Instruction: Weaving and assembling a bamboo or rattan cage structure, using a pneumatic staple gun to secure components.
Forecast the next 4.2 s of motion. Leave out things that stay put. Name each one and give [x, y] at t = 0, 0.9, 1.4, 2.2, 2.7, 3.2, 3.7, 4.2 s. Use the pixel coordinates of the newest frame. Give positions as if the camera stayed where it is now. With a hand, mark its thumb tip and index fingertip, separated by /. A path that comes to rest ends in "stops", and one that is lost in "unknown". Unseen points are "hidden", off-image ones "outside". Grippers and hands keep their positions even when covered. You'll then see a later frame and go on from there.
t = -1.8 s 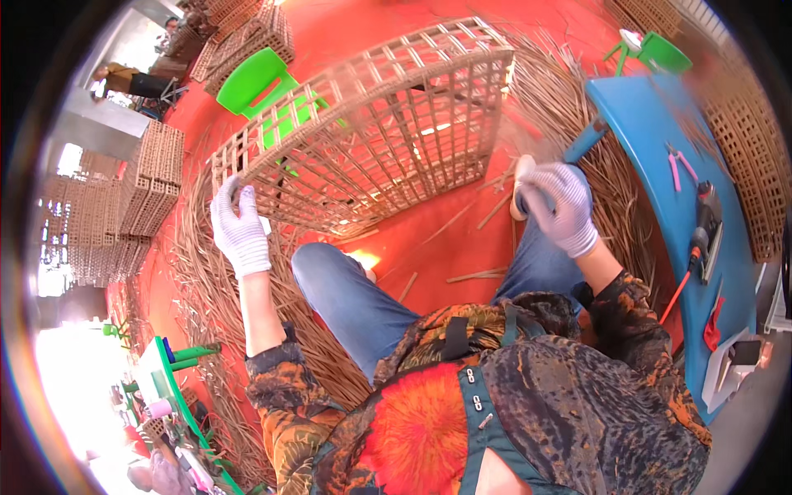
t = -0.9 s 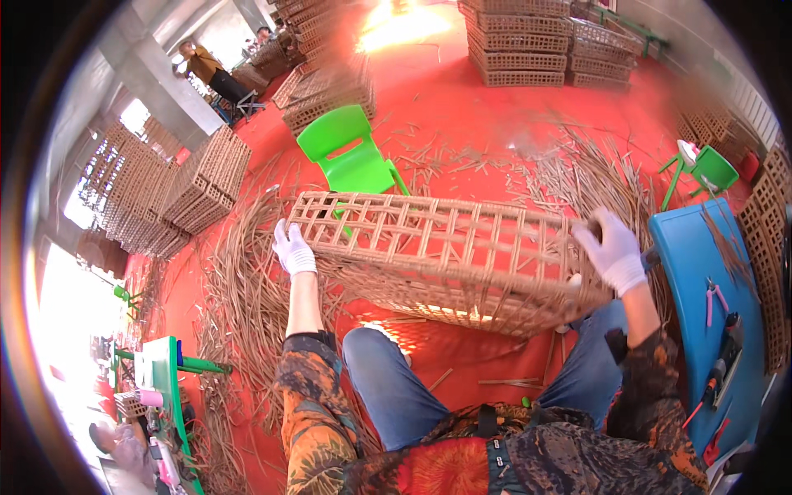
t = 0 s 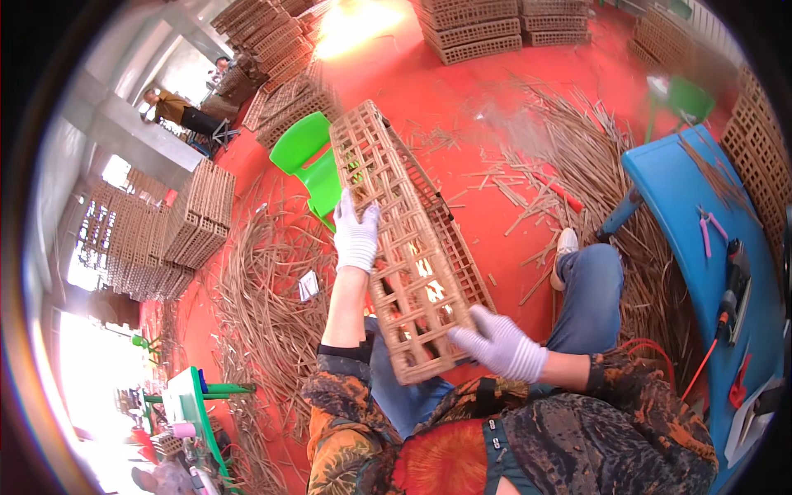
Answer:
rectangular woven rattan basket: [406, 241] [399, 271] [416, 290] [420, 299] [422, 280] [427, 291] [407, 274] [401, 265]
bunch of long rattan strips: hidden hidden hidden [518, 340] [496, 353] [497, 329] [514, 310] [512, 302]
left hand: [372, 207]/[342, 191] [321, 223]/[317, 212] [382, 261]/[344, 224] [378, 251]/[353, 226] [384, 242]/[363, 206] [391, 231]/[371, 193] [359, 253]/[335, 222] [349, 255]/[330, 225]
right hand: [455, 330]/[461, 329] [467, 349]/[468, 346] [551, 272]/[545, 266] [486, 271]/[484, 268] [521, 350]/[516, 344] [512, 335]/[517, 334] [523, 319]/[527, 316] [511, 303]/[517, 311]

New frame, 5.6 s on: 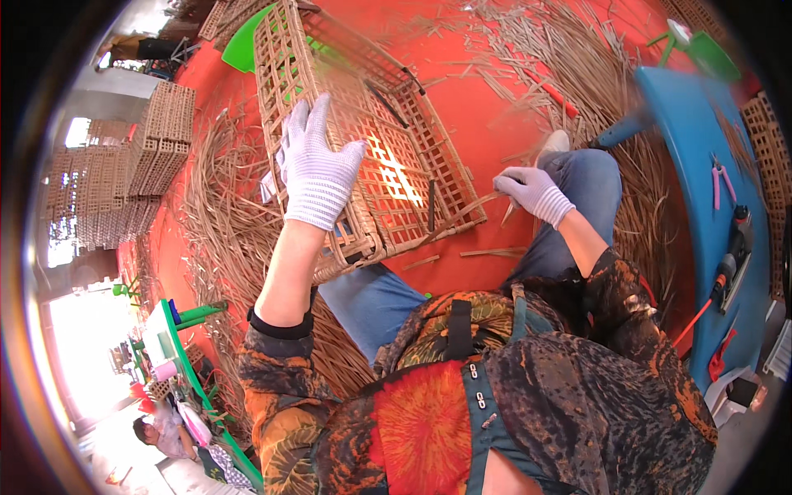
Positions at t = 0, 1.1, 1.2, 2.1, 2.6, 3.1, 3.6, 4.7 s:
rectangular woven rattan basket: [365, 148] [340, 215] [345, 212] [411, 170] [378, 153] [436, 161] [370, 187] [351, 281]
bunch of long rattan strips: [490, 196] [496, 130] [483, 145] [383, 220] [409, 275] [576, 320] [565, 285] [526, 493]
left hand: [356, 145]/[322, 96] [240, 274]/[197, 234] [230, 266]/[194, 230] [353, 164]/[373, 155] [324, 126]/[332, 130] [402, 107]/[403, 110] [325, 131]/[323, 133] [476, 395]/[477, 322]
right hand: [495, 180]/[498, 190] [475, 163]/[485, 162] [480, 152]/[490, 151] [390, 151]/[417, 131] [431, 341]/[437, 325] [522, 318]/[529, 316] [481, 375]/[481, 359] [440, 308]/[421, 278]

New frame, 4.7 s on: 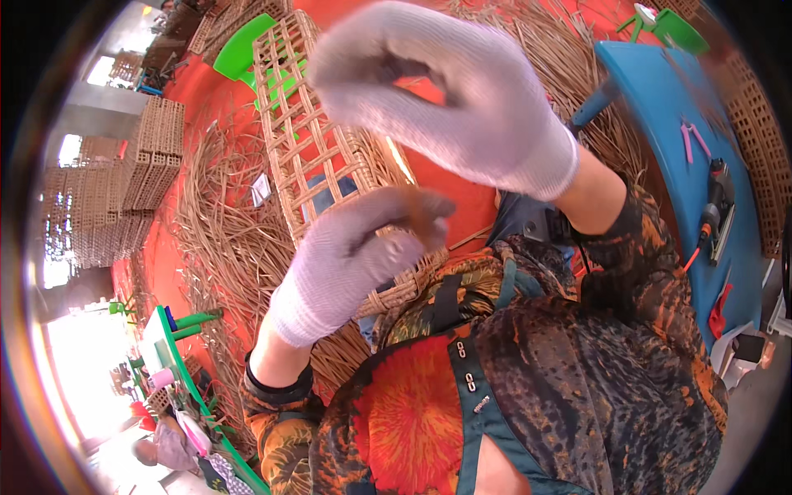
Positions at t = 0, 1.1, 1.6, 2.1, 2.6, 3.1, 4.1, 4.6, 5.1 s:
bunch of long rattan strips: [415, 204] [353, 118] [323, 124] [576, 108] [433, 57] [324, 24] [240, 216] [244, 181] [211, 228]
left hand: [412, 244]/[421, 197] [134, 108]/[162, 83] [154, 184]/[177, 146] [267, 281]/[272, 275] [352, 279]/[356, 279] [392, 288]/[383, 287] [179, 299]/[180, 252] [55, 222]/[59, 222] [65, 186]/[65, 194]
right hand: [346, 104]/[327, 73] [473, 150]/[466, 160] [549, 87]/[537, 93] unknown

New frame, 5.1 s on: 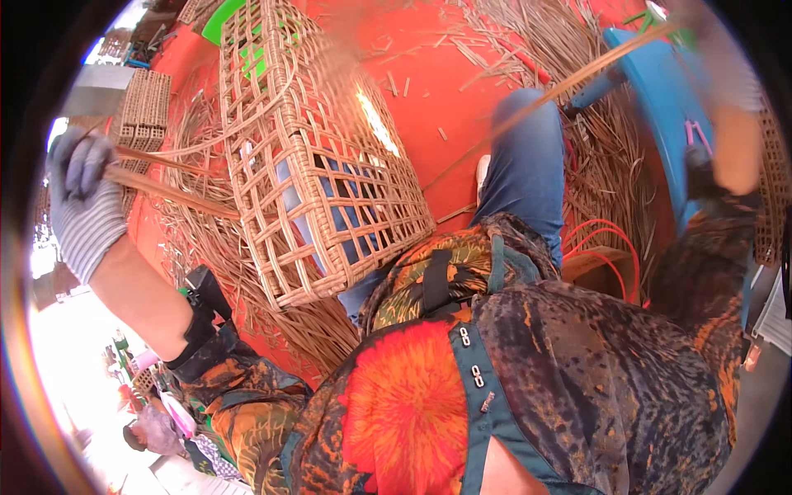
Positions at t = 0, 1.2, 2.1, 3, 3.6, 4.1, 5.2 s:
bunch of long rattan strips: [186, 173] [218, 94] [190, 80] [223, 289] [189, 225] [192, 208] [101, 182]
right hand: [582, 33]/[575, 37] [414, 101]/[420, 118] unknown

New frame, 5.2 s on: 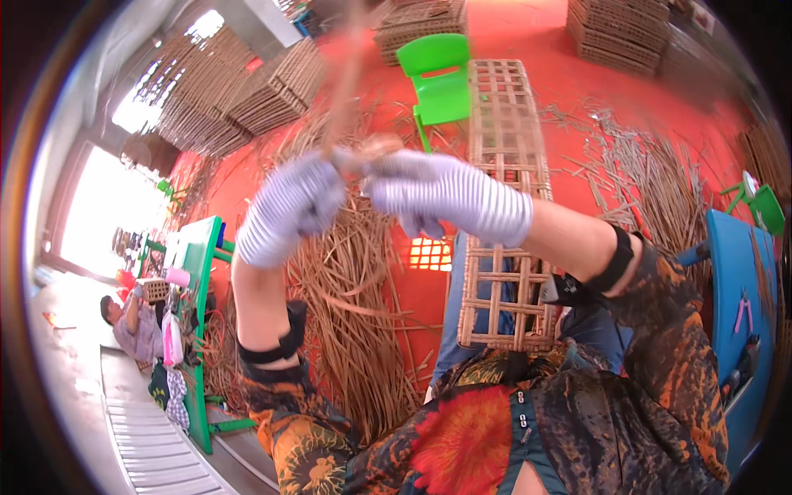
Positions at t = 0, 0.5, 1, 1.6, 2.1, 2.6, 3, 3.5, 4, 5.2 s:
bunch of long rattan strips: [346, 130] [446, 169] [492, 165] [504, 176] [455, 204] [477, 198] [461, 186] [503, 171] [477, 159] [473, 200]
left hand: [321, 159]/[347, 164] [363, 279]/[370, 291] [465, 214]/[462, 197] [469, 211]/[474, 205] [420, 160]/[442, 168] [452, 221]/[451, 251] [364, 266]/[365, 282] [316, 232]/[323, 240] [480, 137]/[493, 136] [469, 232]/[465, 217]
right hand: [376, 194]/[370, 190] [541, 54]/[522, 68] [508, 138]/[485, 151] [546, 145]/[530, 153] [470, 295]/[478, 289] [526, 135]/[491, 156] [552, 122]/[535, 128] [481, 182]/[476, 194] [439, 272]/[454, 267] [480, 208]/[472, 199]

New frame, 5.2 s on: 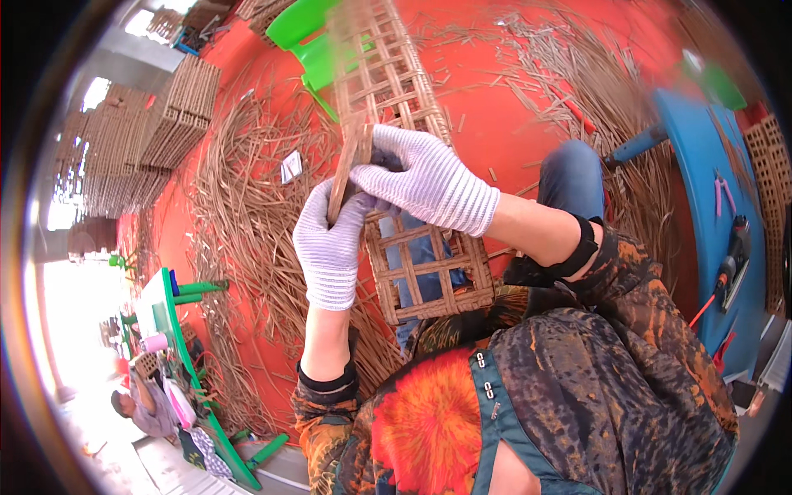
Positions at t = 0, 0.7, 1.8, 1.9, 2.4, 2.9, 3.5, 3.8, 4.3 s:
bunch of long rattan strips: [350, 161] [366, 129] [361, 113] [377, 111] [397, 126] [396, 102] [393, 119] [398, 111] [388, 112]
left hand: [361, 195]/[354, 180] [327, 171]/[336, 175] [253, 195]/[262, 196] [276, 197]/[287, 198] [310, 196]/[321, 200] [307, 196]/[318, 204] [308, 190]/[318, 201] [310, 187]/[320, 200] [322, 182]/[333, 196]
right hand: [355, 169]/[346, 161] [435, 121]/[420, 122] [438, 149]/[425, 154] [435, 153]/[422, 157] [424, 170]/[412, 174] [416, 113]/[406, 115] [408, 131]/[397, 131] [407, 135]/[398, 135] [409, 139]/[398, 131]

